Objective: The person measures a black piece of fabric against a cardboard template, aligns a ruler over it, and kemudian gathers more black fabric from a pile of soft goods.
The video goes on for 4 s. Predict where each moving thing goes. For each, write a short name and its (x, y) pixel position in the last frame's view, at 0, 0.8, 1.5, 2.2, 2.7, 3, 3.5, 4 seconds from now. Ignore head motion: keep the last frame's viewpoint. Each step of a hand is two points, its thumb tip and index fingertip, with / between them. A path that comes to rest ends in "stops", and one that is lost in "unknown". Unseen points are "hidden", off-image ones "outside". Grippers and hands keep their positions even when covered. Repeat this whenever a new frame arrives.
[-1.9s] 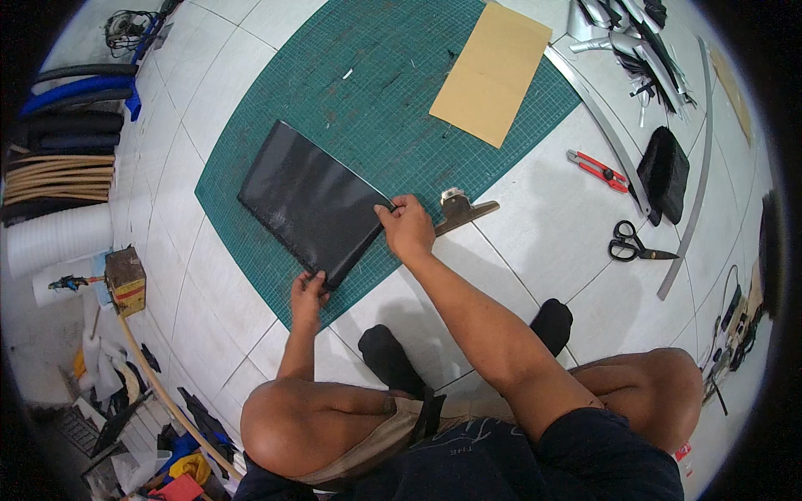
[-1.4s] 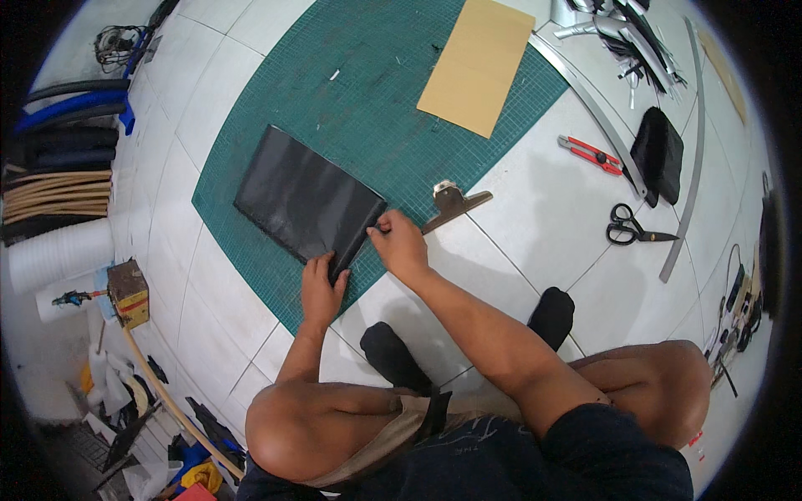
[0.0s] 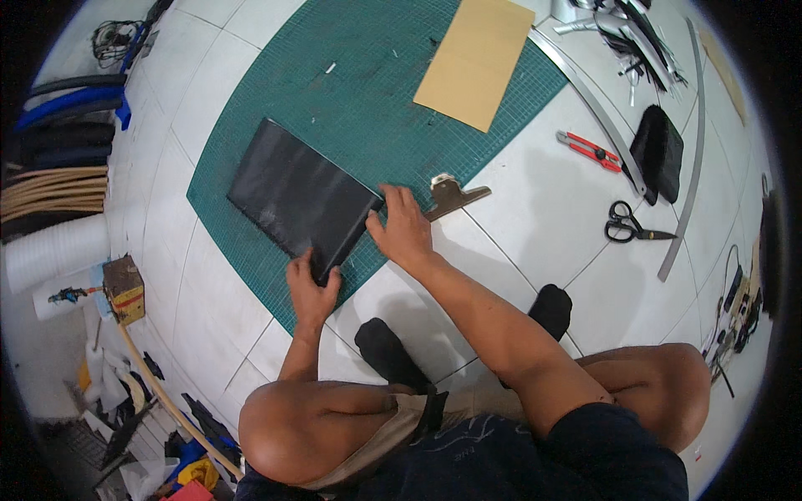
long steel ruler: (598, 108) (598, 108) (600, 100) outside (332, 107) (346, 141) (366, 142) (311, 205)
left hand: (332, 269)/(312, 251) (317, 257)/(306, 252) (290, 261)/(277, 254) (255, 246)/(235, 216) (251, 196)/(235, 190) (250, 191)/(238, 184) (256, 192)/(241, 182) (249, 199)/(233, 189)
right hand: (377, 214)/(386, 191) (374, 204)/(381, 178) (622, 144)/(627, 128) (654, 96)/(662, 99) (420, 193)/(436, 182) (424, 238)/(438, 228) (426, 245)/(440, 235) (380, 281)/(393, 265)

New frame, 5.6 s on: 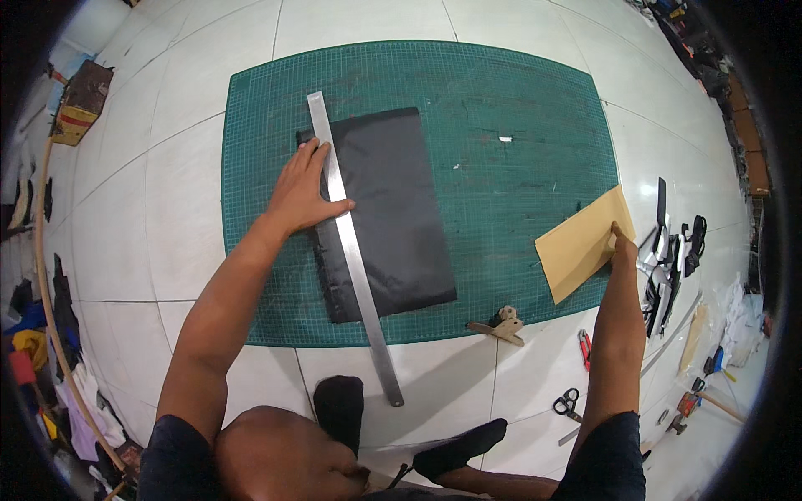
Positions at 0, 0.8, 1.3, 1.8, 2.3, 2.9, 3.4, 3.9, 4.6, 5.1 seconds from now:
long steel ruler: (351, 248) (365, 241) (368, 240) (370, 240) (372, 239) (360, 224) (598, 257) (588, 276) (583, 278) (588, 269)
tan cardboard template: (584, 244) (421, 219) (413, 217) (407, 217) (526, 222) (540, 233) stops
right hand: (617, 221)/(620, 234) (430, 147)/(441, 128) (420, 149)/(443, 133) (415, 146)/(439, 131) (540, 161)/(559, 156) (384, 337)/(405, 325) (571, 296)/(583, 297) (574, 307)/(592, 299) (533, 388)/(539, 373) (526, 358)/(532, 343)

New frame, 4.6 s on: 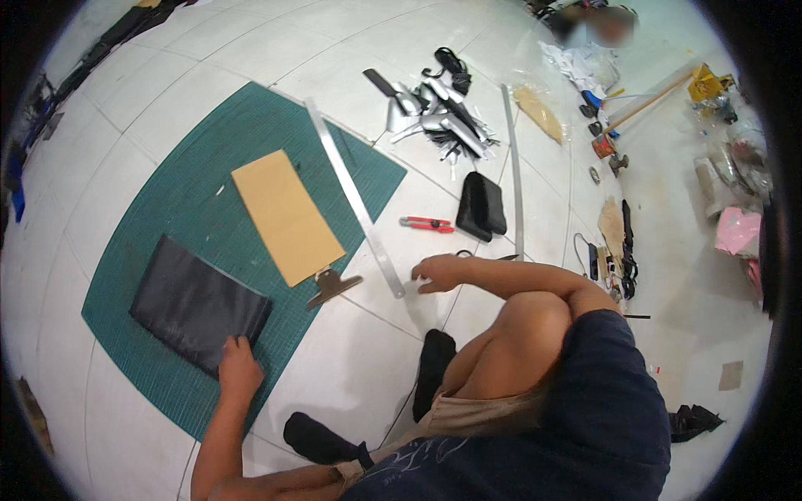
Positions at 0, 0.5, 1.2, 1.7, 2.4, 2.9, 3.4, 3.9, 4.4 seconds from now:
right hand: (418, 294)/(416, 280) (387, 285)/(383, 273) (392, 291)/(386, 274) (400, 287)/(396, 268) stops

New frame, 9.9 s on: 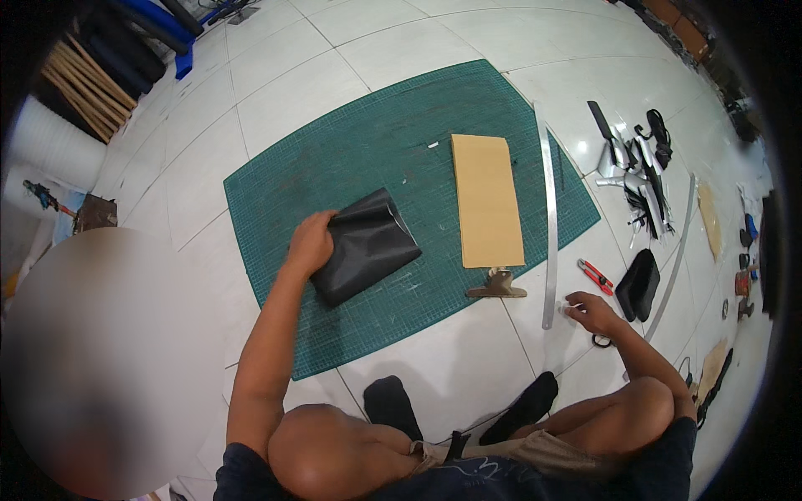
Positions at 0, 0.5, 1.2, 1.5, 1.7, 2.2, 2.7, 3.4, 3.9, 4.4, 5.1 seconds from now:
folded black fabric piece: (363, 247) (370, 249) outside hidden hidden hidden hidden outside outside hidden hidden
left hand: (325, 231)/(334, 213) (339, 251)/(335, 238) outside outside outside unknown
right hand: (567, 315)/(569, 302) (575, 269)/(572, 263) outside outside outside unknown

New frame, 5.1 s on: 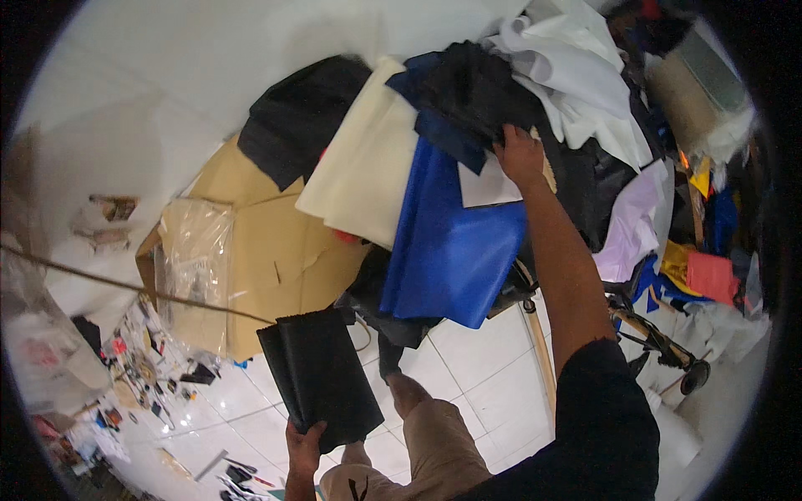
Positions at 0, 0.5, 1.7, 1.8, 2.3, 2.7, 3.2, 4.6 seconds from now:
folded black fabric piece: (482, 90) (415, 170) hidden hidden hidden hidden hidden hidden
black fabric with silver underside: (321, 378) (305, 438) outside outside outside outside (348, 498) outside
left hand: (324, 425)/(312, 405) (335, 469)/(326, 458) outside outside outside (369, 482)/(373, 474) (375, 484)/(381, 475) (370, 499)/(381, 499)
right hand: (498, 145)/(506, 125) (336, 432)/(339, 401) outside outside outside (338, 498)/(336, 494) (344, 498)/(340, 496) outside

